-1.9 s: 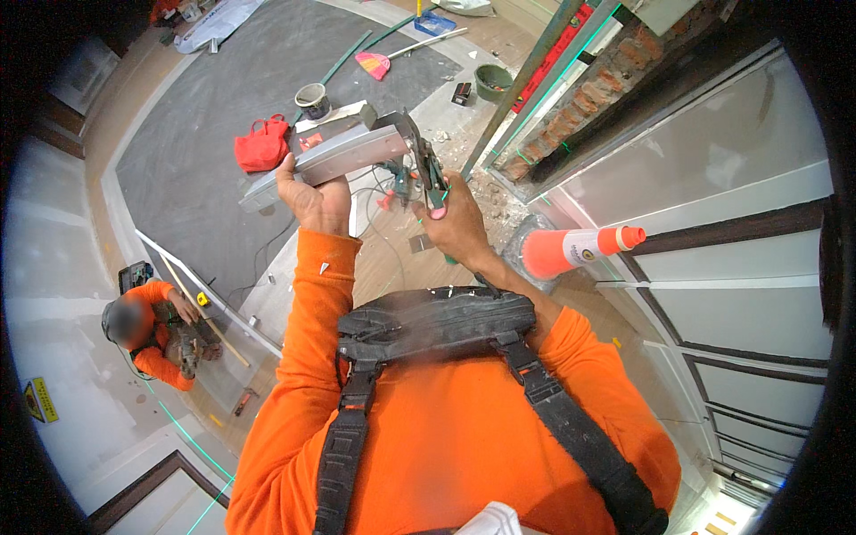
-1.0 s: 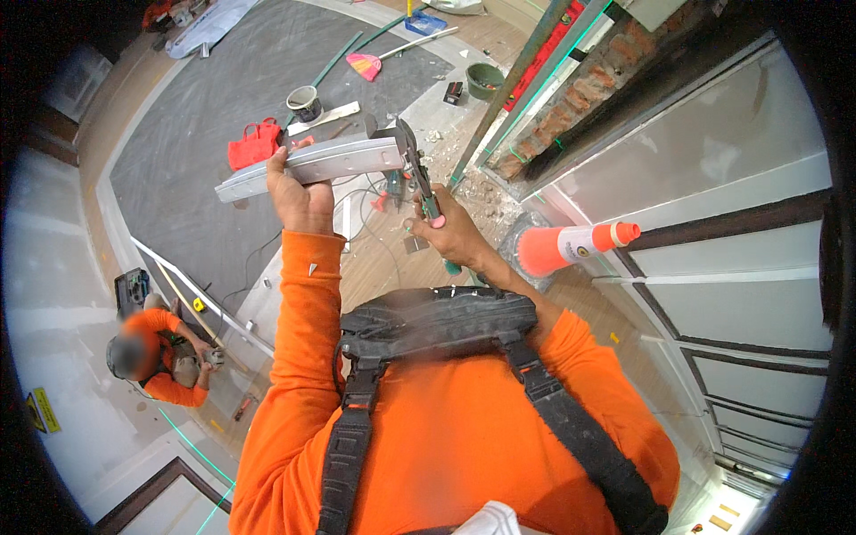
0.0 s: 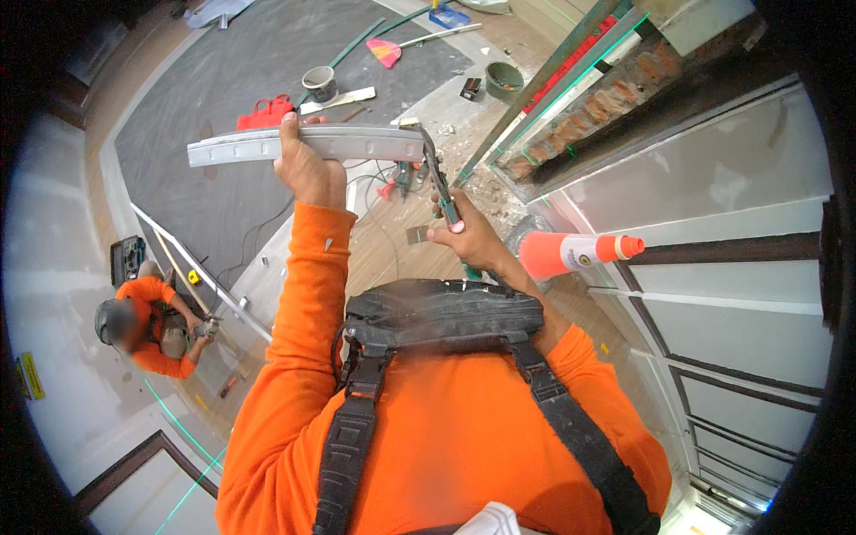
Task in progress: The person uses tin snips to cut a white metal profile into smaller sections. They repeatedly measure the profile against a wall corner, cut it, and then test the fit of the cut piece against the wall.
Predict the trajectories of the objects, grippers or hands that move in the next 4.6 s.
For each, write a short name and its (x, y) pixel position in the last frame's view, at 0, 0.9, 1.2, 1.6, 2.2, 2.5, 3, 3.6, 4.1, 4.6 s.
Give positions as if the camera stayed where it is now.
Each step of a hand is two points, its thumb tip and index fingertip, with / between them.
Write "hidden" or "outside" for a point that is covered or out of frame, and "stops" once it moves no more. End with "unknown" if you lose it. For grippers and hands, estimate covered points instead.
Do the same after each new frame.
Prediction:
short silver metal profile: (308, 143) (276, 142) (269, 141) (276, 140) (275, 140) (276, 137) (306, 147) (385, 129) (400, 119) (418, 117)
green-handled tin snips: (443, 190) (435, 194) (435, 194) (435, 186) (437, 187) (440, 185) (474, 176) (502, 183) (514, 184) (514, 192)
left hand: (288, 116)/(295, 117) (269, 111)/(270, 114) (267, 107)/(261, 111) (270, 107)/(266, 110) (271, 107)/(259, 116) (278, 103)/(264, 111) (291, 115)/(295, 116) (371, 96)/(374, 99) (393, 87)/(394, 88) (419, 81)/(419, 87)
right hand: (429, 233)/(437, 202) (425, 239)/(425, 207) (426, 238)/(426, 206) (428, 236)/(424, 202) (431, 239)/(429, 203) (434, 235)/(434, 214) (451, 212)/(458, 208) (500, 216)/(527, 182) (511, 218)/(542, 188) (510, 222)/(526, 212)

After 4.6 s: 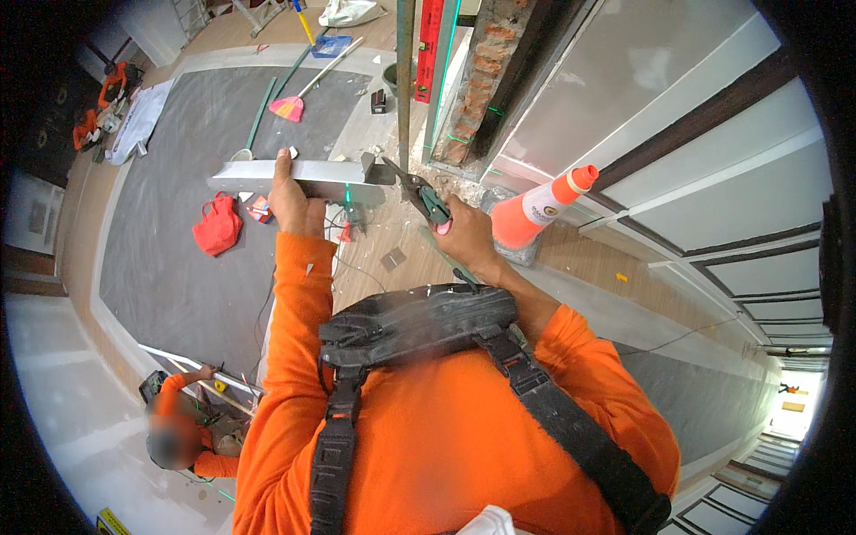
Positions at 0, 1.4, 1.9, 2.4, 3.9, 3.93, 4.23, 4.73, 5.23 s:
short silver metal profile: (301, 178) (397, 128) (445, 120) (421, 85) (395, 90) (395, 89) (392, 85) (386, 88) (397, 102)
green-handled tin snips: (423, 195) (503, 141) (511, 116) (546, 124) (506, 137) (508, 136) (516, 139) (505, 142) (522, 125)
left hand: (283, 149)/(290, 151) (402, 169)/(385, 141) (447, 162)/(433, 132) (393, 104)/(413, 67) (364, 99)/(400, 69) (363, 99)/(398, 69) (361, 97)/(396, 66) (361, 99)/(394, 67) (383, 107)/(390, 115)
right hand: (432, 225)/(444, 207) (496, 174)/(519, 142) (513, 149)/(530, 113) (541, 155)/(558, 121) (508, 170)/(525, 143) (509, 170)/(525, 142) (512, 179)/(513, 148) (503, 176)/(510, 155) (511, 153)/(534, 122)

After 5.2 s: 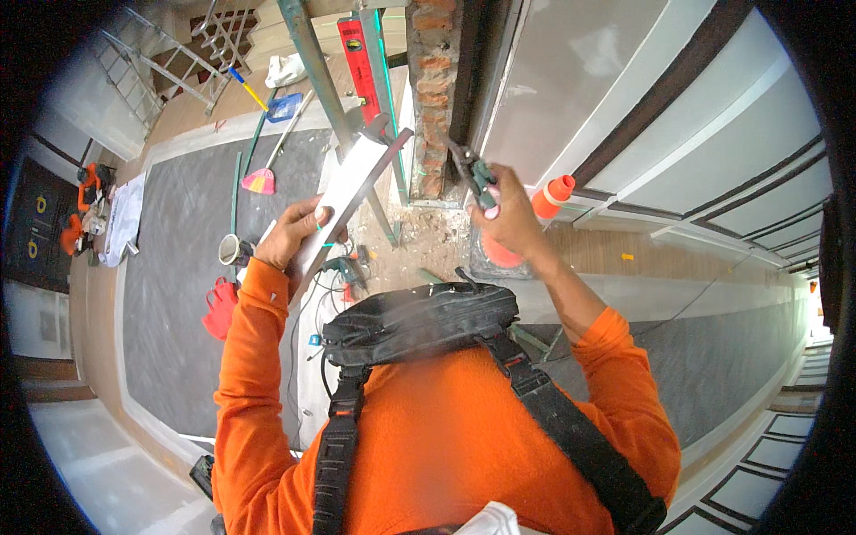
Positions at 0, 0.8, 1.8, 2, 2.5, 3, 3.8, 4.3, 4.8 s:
short silver metal profile: (341, 198) (351, 225) (317, 208) (346, 191) (320, 170) (274, 170) (247, 186) (286, 196) (328, 195)
green-handled tin snips: (475, 175) (476, 201) (471, 184) (456, 170) (441, 193) (438, 203) (412, 198) (489, 113) (425, 100)
left hand: (327, 212)/(340, 210) (333, 204)/(330, 218) (312, 203)/(330, 211) (354, 206)/(355, 196) (319, 168)/(307, 144) (275, 151)/(254, 143) (248, 166)/(231, 160) (293, 192)/(294, 178) (336, 185)/(350, 191)
right hand: (472, 209)/(486, 168) (493, 243)/(483, 198) (465, 228)/(476, 192) (455, 212)/(471, 169) (441, 252)/(435, 210) (455, 265)/(435, 222) (418, 254)/(422, 239) (469, 154)/(491, 134) (440, 144)/(455, 89)

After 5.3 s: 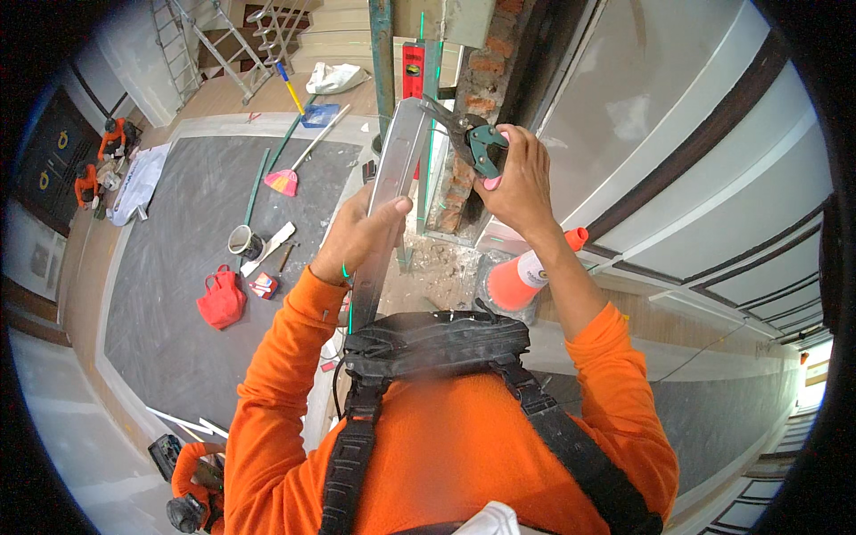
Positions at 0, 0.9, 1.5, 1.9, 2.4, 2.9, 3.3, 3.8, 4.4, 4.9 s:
short silver metal profile: (385, 207) (389, 197) (357, 155) (319, 250) (352, 277) (426, 242) (434, 227) (455, 209) (471, 198) (474, 192)
green-handled tin snips: (471, 139) (468, 131) (490, 116) (503, 295) (489, 444) (480, 323) (450, 286) (449, 281) (449, 281) hidden
left hand: (406, 199)/(404, 203) (408, 199)/(409, 193) (378, 194)/(367, 166) (334, 267)/(325, 255) (367, 284)/(357, 269) (440, 247)/(428, 232) (445, 229)/(436, 219) (450, 204)/(451, 204) (458, 188)/(466, 189) (456, 182)/(463, 180)
right hand: (485, 173)/(504, 129) (475, 167)/(491, 133) (496, 170)/(499, 111) (497, 326)/(508, 302) (477, 452)/(477, 460) (474, 338)/(478, 336) (451, 297)/(454, 298) (456, 259)/(457, 253) (483, 208)/(481, 202) (491, 200)/(492, 193)

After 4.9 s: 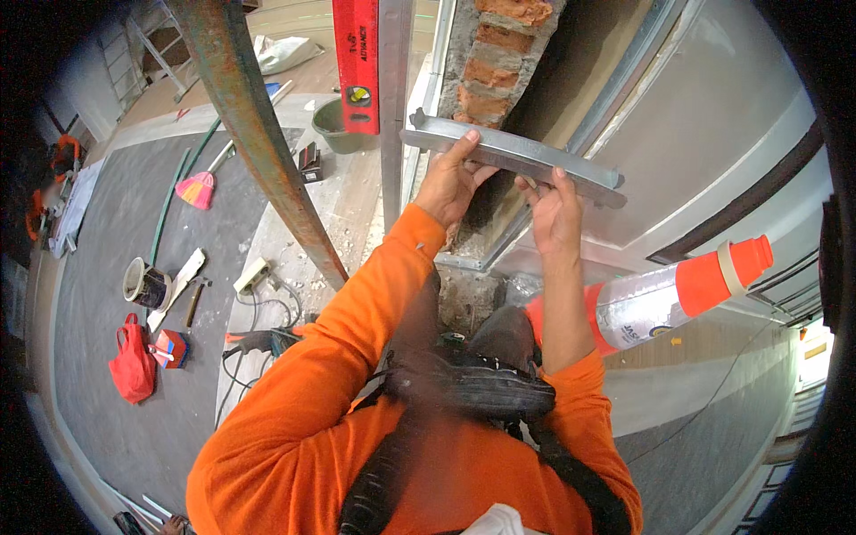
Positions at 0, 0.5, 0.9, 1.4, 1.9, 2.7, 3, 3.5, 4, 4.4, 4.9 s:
short silver metal profile: (515, 154) (529, 106) (522, 86) (512, 155) (482, 156) (480, 149) (482, 149) (506, 189) (502, 201) (533, 97) (490, 205)
left hand: (471, 129)/(483, 131) (457, 99)/(473, 102) (446, 90)/(460, 91) (447, 145)/(464, 145) (432, 140)/(438, 142) (447, 139)/(448, 139) (453, 137)/(453, 140) (460, 193)/(458, 194) (361, 337)/(365, 333) (297, 176)/(300, 174) (387, 203)/(387, 169)
right hand: (559, 171)/(556, 157) (551, 100)/(557, 97) (541, 74)/(545, 74) (546, 153)/(542, 145) (524, 162)/(520, 156) (533, 163)/(526, 154) (539, 162)/(531, 153) (555, 209)/(544, 199) (518, 202)/(529, 194) (550, 97)/(561, 94) (506, 205)/(516, 200)

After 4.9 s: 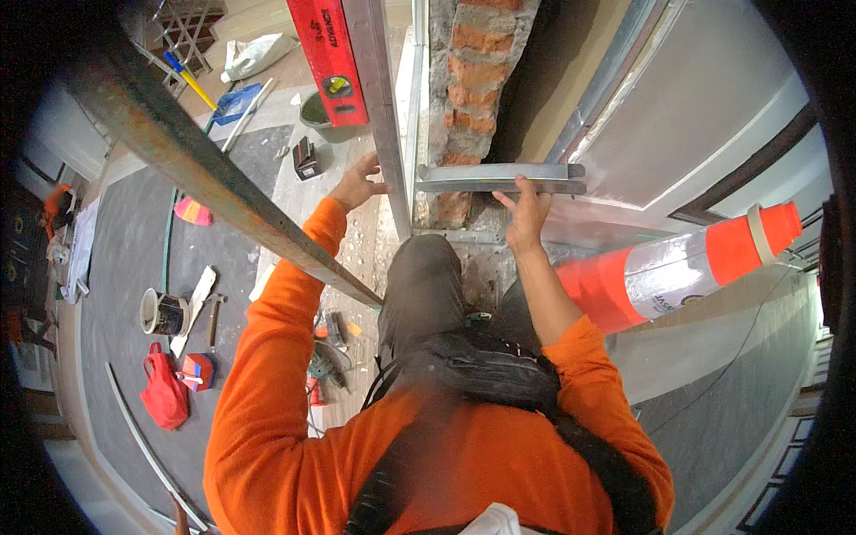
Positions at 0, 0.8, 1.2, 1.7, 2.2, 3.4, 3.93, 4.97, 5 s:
short silver metal profile: (502, 178) (496, 173) (513, 118) (516, 82) (511, 112) (520, 77) (520, 67) (550, 196) (552, 201)
left hand: (392, 189)/(386, 153) (398, 195)/(392, 157) (394, 138)/(386, 119) (402, 125)/(393, 105) (402, 128)/(394, 106) (386, 129)/(384, 116) (387, 133)/(384, 120) (394, 334)/(390, 339) (403, 322)/(399, 327)
right hand: (519, 177)/(528, 170) (531, 174)/(535, 171) (560, 119)/(565, 115) (546, 66)/(551, 70) (550, 102)/(549, 104) (523, 64)/(530, 67) (522, 51)/(533, 56) (536, 206)/(557, 177) (535, 211)/(556, 179)

